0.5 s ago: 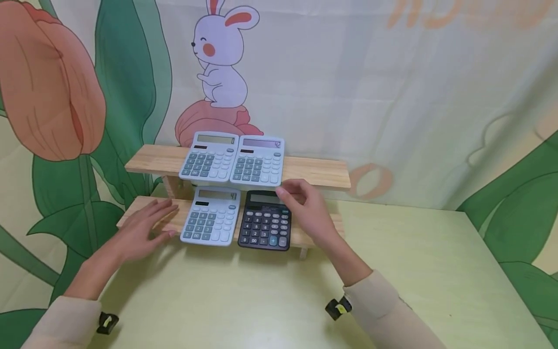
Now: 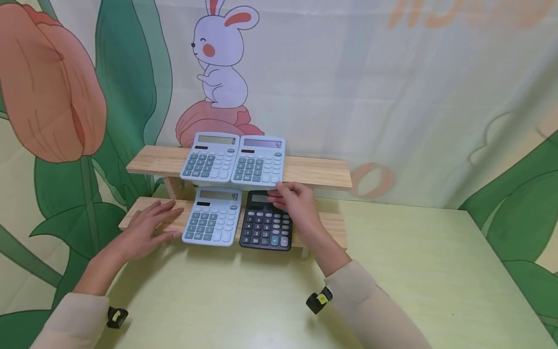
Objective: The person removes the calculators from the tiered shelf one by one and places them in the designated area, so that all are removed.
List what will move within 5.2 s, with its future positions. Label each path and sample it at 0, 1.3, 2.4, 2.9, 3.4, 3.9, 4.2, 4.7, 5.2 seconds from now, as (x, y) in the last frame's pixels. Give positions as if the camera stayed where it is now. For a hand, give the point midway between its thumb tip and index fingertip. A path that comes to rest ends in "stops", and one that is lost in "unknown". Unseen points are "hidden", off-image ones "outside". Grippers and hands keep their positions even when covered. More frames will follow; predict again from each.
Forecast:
light blue calculator: (259, 161) (265, 169) (357, 172) (385, 198) (380, 218) (377, 225) stops
right hand: (276, 184) (281, 181) (365, 187) (391, 208) (389, 223) (387, 230) (388, 232) stops

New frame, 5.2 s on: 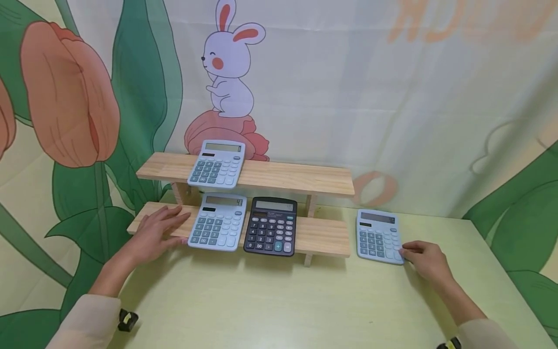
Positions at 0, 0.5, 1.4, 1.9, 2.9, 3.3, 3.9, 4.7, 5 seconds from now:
light blue calculator: (218, 164) (218, 164) (218, 164) (218, 164) (225, 174) (227, 177) (226, 175) (226, 176) (239, 174)
right hand: (393, 243) (390, 230) (262, 190) (237, 188) (243, 198) (246, 202) (244, 197) (242, 187) (257, 184)

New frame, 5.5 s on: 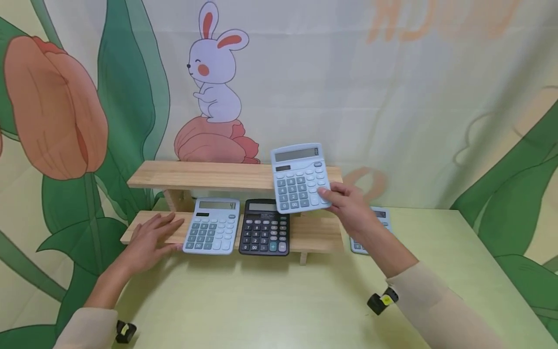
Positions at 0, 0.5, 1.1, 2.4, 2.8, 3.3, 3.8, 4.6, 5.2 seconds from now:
light blue calculator: (301, 178) (389, 192) (426, 224) (420, 236) stops
black calculator: (265, 228) (265, 228) (265, 228) (265, 228) (265, 228) (265, 228) (265, 228) (265, 229) (273, 239)
right hand: (313, 187) (394, 201) (426, 229) (431, 237) (420, 226) (341, 231) (290, 248) (283, 246) (291, 256)

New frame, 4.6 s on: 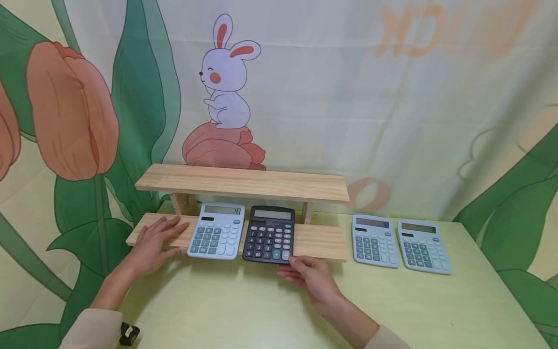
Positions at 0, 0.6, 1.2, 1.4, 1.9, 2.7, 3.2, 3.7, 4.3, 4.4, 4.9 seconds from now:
black calculator: (269, 235) (276, 245) (276, 246) (277, 245) (282, 252) (369, 259) (388, 270) (384, 276) stops
right hand: (287, 253) (294, 263) (292, 252) (291, 253) (299, 254) (378, 262) (396, 274) (394, 278) (394, 279) stops

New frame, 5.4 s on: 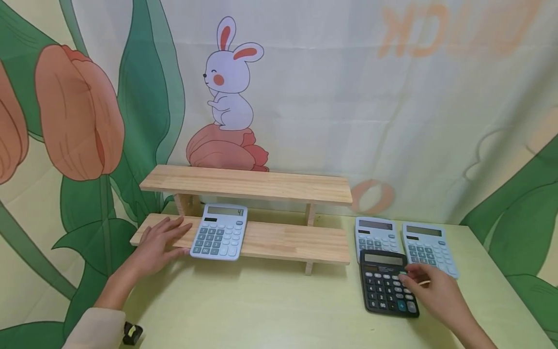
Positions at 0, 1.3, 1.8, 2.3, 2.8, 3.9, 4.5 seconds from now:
light blue calculator: (220, 232) (220, 232) (220, 232) (226, 238) (233, 244) stops
right hand: (392, 264) (245, 256) (236, 252) (244, 260) (253, 267) (248, 252) (253, 249)

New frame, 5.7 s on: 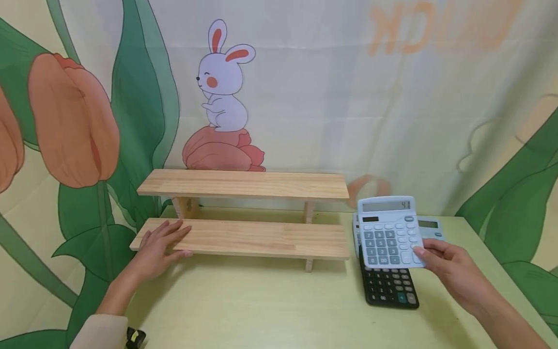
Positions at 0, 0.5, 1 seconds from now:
light blue calculator: (391, 233) (451, 259) (448, 282)
right hand: (400, 240) (457, 263) (456, 284)

